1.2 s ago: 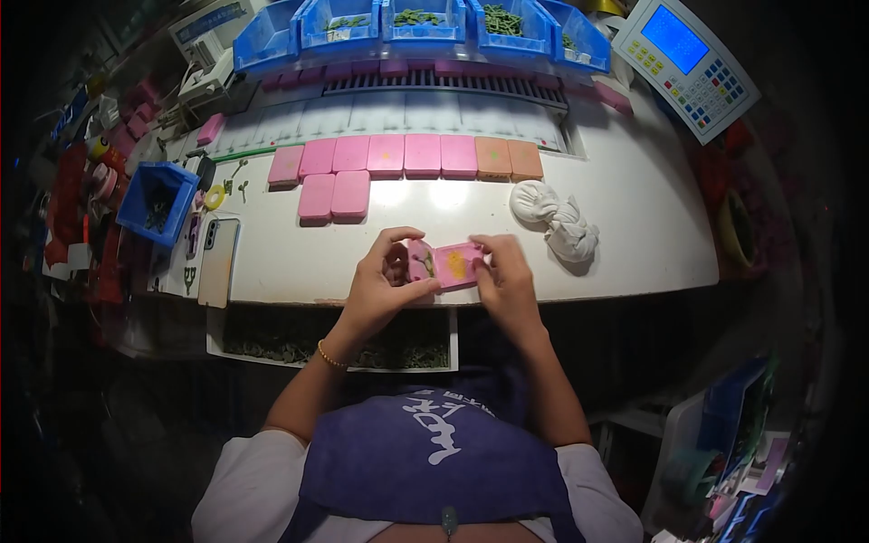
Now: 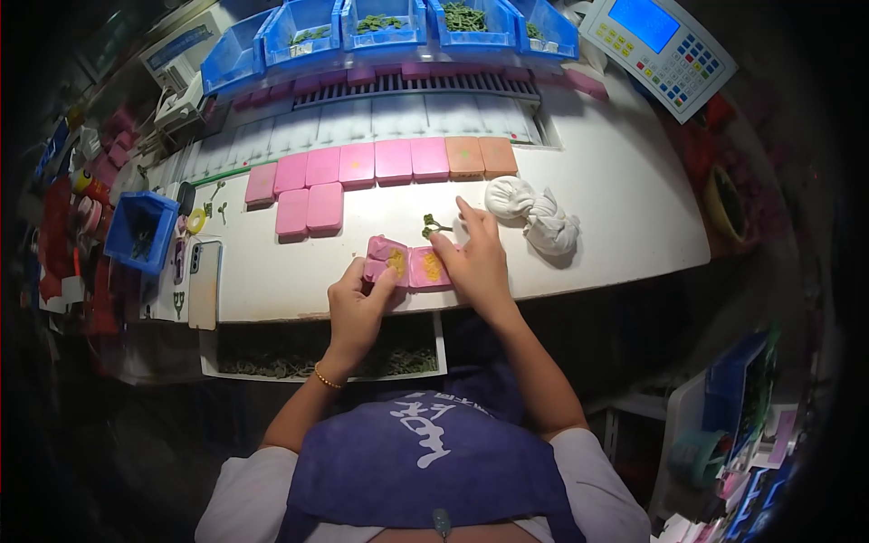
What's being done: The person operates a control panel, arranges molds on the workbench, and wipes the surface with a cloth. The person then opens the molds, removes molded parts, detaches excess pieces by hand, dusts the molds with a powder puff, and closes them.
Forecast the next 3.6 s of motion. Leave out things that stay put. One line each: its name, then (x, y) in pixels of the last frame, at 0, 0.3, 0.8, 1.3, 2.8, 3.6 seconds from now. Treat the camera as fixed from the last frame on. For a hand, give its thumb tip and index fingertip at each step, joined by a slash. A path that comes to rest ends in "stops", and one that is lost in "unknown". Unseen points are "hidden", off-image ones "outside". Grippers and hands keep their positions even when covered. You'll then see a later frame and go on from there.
pink two-part mold: (409, 265) (368, 276) (372, 276) (386, 298) (407, 285) (406, 297)
white knotted cloth powder puff: (532, 213) (532, 213) (502, 198) (402, 239) (534, 216) (534, 216)
left hand: (391, 276)/(386, 266) (316, 244)/(365, 229) (334, 235)/(383, 232) (358, 254)/(404, 257) (410, 296)/(404, 271) (415, 311)/(414, 283)
right hand: (440, 229)/(456, 216) (399, 305)/(390, 315) (525, 230)/(501, 186) (441, 267)/(404, 233) (422, 290)/(434, 266) (438, 297)/(426, 288)

